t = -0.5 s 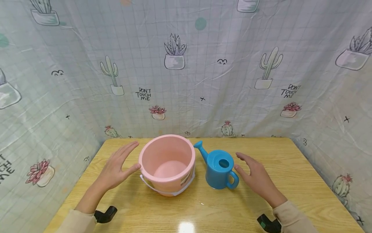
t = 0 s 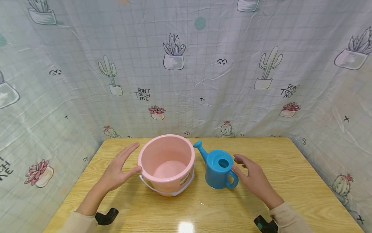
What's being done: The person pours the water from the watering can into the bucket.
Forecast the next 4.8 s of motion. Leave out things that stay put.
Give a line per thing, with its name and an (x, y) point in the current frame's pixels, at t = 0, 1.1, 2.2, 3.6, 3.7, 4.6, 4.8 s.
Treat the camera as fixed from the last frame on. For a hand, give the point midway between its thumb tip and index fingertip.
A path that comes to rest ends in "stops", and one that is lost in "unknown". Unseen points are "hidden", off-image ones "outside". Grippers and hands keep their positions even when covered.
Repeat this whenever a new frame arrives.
right hand: (232, 161) (231, 168) (229, 173) stops

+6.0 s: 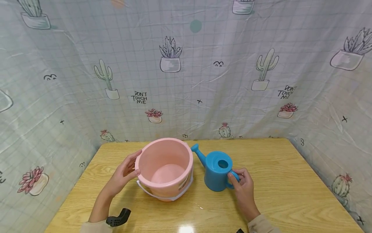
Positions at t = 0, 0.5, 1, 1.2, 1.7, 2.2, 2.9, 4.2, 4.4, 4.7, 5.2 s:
blue watering can: (217, 170) (217, 171) (220, 169) (220, 168) (222, 167) (222, 166) (221, 166) (217, 163) stops
right hand: (230, 173) (230, 172) (234, 170) (235, 169) (238, 167) (239, 166) (238, 166) (235, 158) stops

